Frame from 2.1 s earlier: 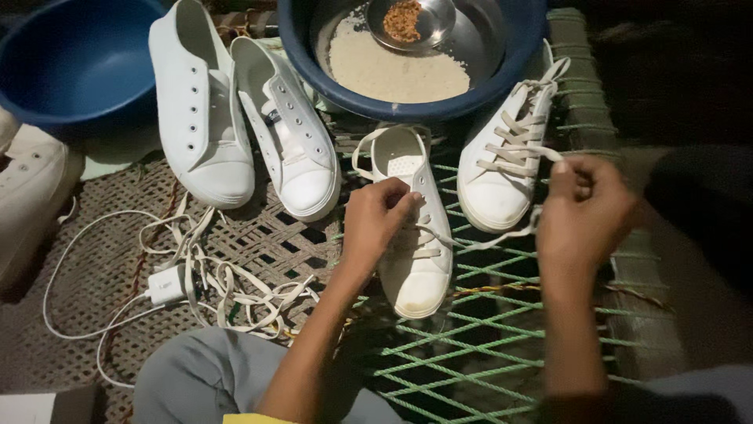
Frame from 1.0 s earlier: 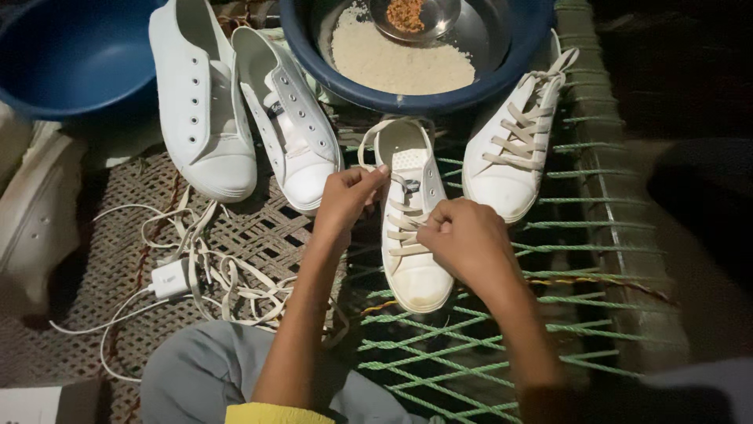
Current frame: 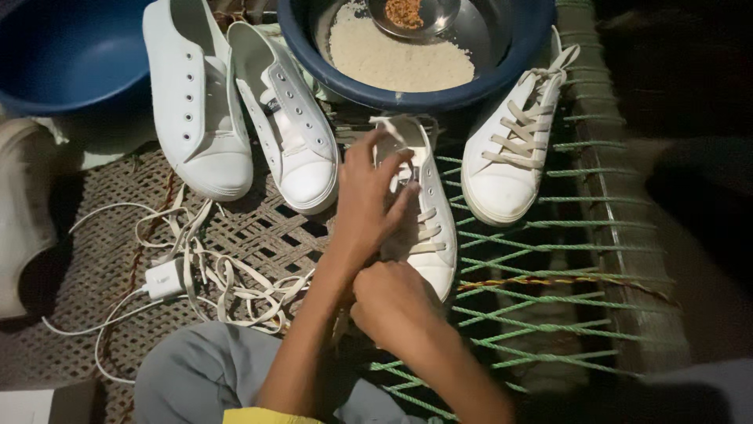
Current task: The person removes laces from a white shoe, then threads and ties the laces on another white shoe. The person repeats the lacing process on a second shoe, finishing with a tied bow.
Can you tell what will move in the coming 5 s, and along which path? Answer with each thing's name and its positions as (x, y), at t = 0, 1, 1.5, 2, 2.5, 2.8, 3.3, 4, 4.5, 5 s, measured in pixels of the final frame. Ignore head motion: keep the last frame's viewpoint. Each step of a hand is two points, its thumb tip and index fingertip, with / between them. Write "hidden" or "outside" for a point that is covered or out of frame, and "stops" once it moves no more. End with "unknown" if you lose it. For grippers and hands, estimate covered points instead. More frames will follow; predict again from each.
white sneaker with stained toe: (421, 217) (409, 210) (413, 216) (406, 216) (406, 215) (394, 216) (403, 221) (409, 224) (407, 224) (416, 221)
beige shoelace: (421, 231) (397, 204) (403, 211) (398, 205) (403, 207) (397, 205) (411, 212) (419, 210) (410, 214) (428, 205)
left hand: (410, 186)/(403, 158) (399, 199)/(390, 190) (395, 199)/(398, 181) (396, 189)/(391, 184) (423, 188)/(413, 180) (425, 201)/(416, 187) (402, 190)/(410, 170) (399, 201)/(406, 190) (409, 212)/(415, 196) (413, 215)/(415, 202)
right hand: (363, 308)/(372, 306) (395, 207)/(409, 196) (401, 197)/(408, 205) (392, 208)/(408, 199) (415, 202)/(410, 181) (418, 195)/(407, 170) (412, 184)/(416, 177) (441, 178)/(450, 168) (417, 195)/(418, 187) (466, 170)/(476, 174)

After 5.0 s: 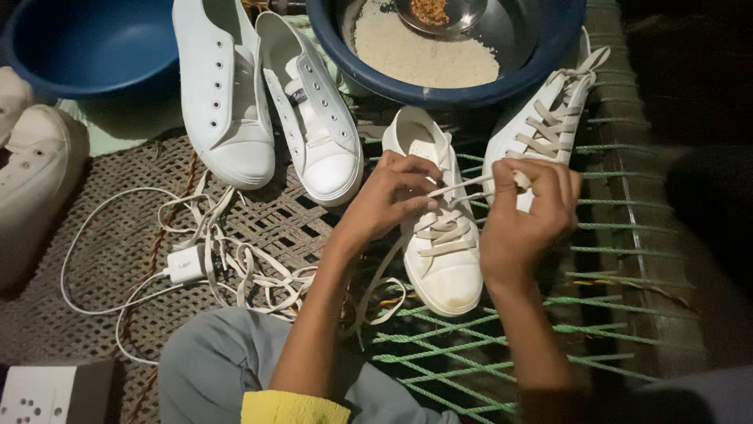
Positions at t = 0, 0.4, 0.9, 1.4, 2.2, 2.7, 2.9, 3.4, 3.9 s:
white sneaker with stained toe: (435, 217) (429, 218) (427, 211) (433, 212) (437, 215) (441, 206) (438, 202) (433, 199) (438, 207)
beige shoelace: (452, 200) (432, 213) (436, 222) (467, 205) (492, 206) (474, 200) (451, 201) (419, 185) (449, 214)
left hand: (433, 210)/(434, 197) (429, 205)/(433, 196) (432, 207)/(433, 194) (432, 210)/(435, 192) (429, 207)/(432, 191) (433, 185)/(434, 174) (432, 173)/(429, 176) (384, 151)/(393, 161) (425, 168)/(427, 163)
right hand: (492, 165)/(503, 170) (433, 206)/(448, 172) (434, 200)/(439, 196) (469, 178)/(473, 178) (601, 168)/(592, 177) (572, 170)/(591, 165) (460, 199)/(473, 190) (418, 201)/(435, 192) (526, 163)/(524, 162)

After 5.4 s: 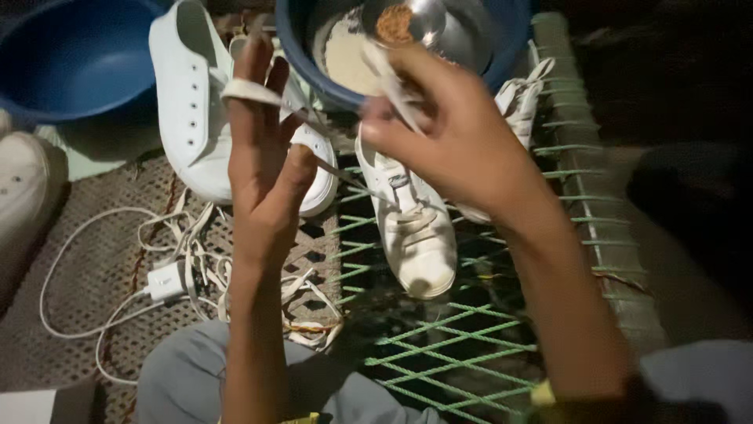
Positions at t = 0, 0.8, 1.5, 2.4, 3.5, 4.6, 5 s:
white sneaker with stained toe: (409, 212) (429, 202) (420, 208) (411, 189) (402, 210) (399, 214) (408, 218)
beige shoelace: (359, 165) (440, 199) (412, 193) (412, 193) (403, 214) (415, 218) (415, 218)
left hand: (313, 148)/(253, 55) (421, 193)/(410, 168) (389, 219)/(380, 214) (494, 264)/(507, 185) (367, 186)/(367, 200) (400, 181)/(374, 185) (406, 180)/(376, 182)
right hand: (370, 122)/(370, 76) (432, 194)/(447, 196) (404, 214)/(417, 210) (395, 246)/(401, 216) (416, 207)/(460, 182) (410, 217)/(446, 205) (417, 215)/(450, 210)

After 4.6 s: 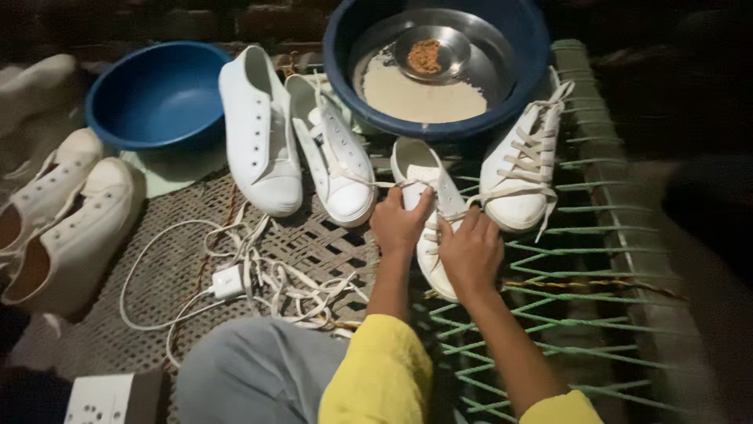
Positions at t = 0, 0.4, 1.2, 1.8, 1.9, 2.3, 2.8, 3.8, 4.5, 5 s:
white sneaker with stained toe: (432, 218) (438, 222) (445, 222) (441, 223) (439, 217) (442, 224) (444, 217) (452, 216) stops
beige shoelace: (435, 221) (435, 221) (435, 221) (435, 221) (435, 221) (435, 221) (435, 221) (435, 221) (435, 221) (454, 230)
left hand: (432, 191)/(407, 195) (436, 191)/(408, 194) (439, 192)/(417, 199) (428, 197)/(415, 211) (429, 198)/(418, 209) (430, 199)/(419, 208) (427, 233)/(415, 212) (435, 226)/(419, 212) (439, 223)/(423, 208) (437, 220)/(424, 204)
right hand: (441, 223)/(473, 211) (447, 221)/(476, 216) (455, 222)/(484, 215) (455, 222)/(486, 213) (455, 223)/(482, 218) (454, 225)/(481, 217) (459, 221)/(485, 210) (450, 228)/(456, 207) (448, 231)/(453, 218) (448, 226)/(442, 221)

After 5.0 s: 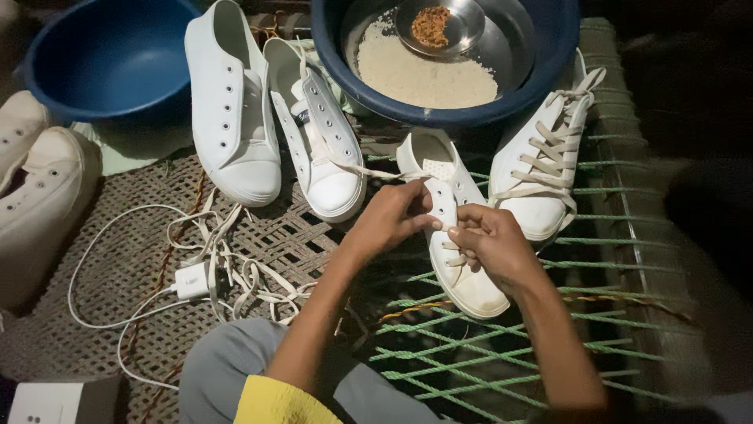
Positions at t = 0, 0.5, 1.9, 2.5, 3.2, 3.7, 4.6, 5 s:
white sneaker with stained toe: (452, 224) (457, 229) (461, 220) (459, 232) (448, 233) (451, 236) (458, 239) (452, 234)
beige shoelace: (454, 239) (461, 244) (437, 176) (474, 235) (465, 227) stops
left hand: (435, 226)/(421, 207) (438, 232)/(425, 216) (447, 231)/(448, 227) (461, 242)/(453, 193) (464, 242)/(445, 219) (456, 238)/(449, 214) (472, 237)/(449, 225) (454, 243)/(441, 224)
right hand: (447, 233)/(440, 226) (452, 244)/(453, 236) (477, 233)/(458, 220) (478, 236)/(473, 223) (473, 233)/(468, 214) (466, 234)/(467, 210) (473, 235)/(469, 208) (466, 233)/(460, 206)

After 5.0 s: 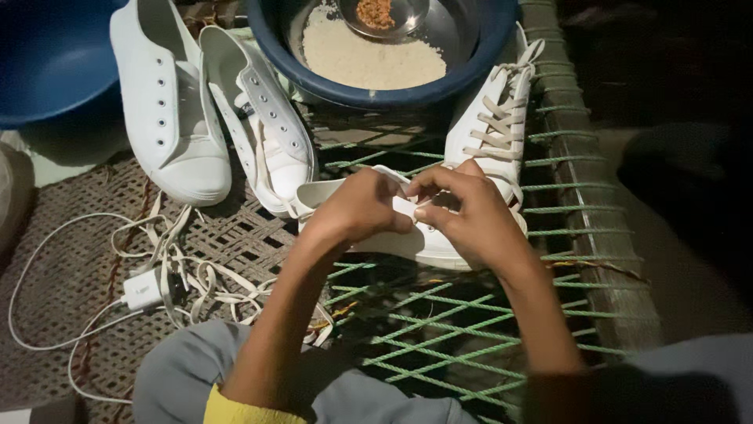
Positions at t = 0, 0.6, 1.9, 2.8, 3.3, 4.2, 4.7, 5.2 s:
white sneaker with stained toe: (407, 219) (412, 218) (410, 136) (415, 138) (414, 137) (418, 139) (425, 150) (419, 145)
beige shoelace: (416, 208) (418, 204) (400, 130) (405, 132) (408, 130) (410, 134) (418, 139) (405, 130)
left hand: (411, 227)/(398, 210) (408, 222)/(394, 205) (408, 169)/(412, 166) (412, 175)/(413, 169) (418, 177)/(417, 171) (416, 172)/(420, 172) (423, 170)/(424, 185) (408, 164)/(409, 175)
right hand: (419, 217)/(412, 190) (419, 214)/(414, 188) (425, 173)/(413, 172) (427, 178)/(422, 168) (430, 176)/(423, 164) (431, 175)/(422, 171) (436, 186)/(429, 180) (431, 176)/(419, 175)

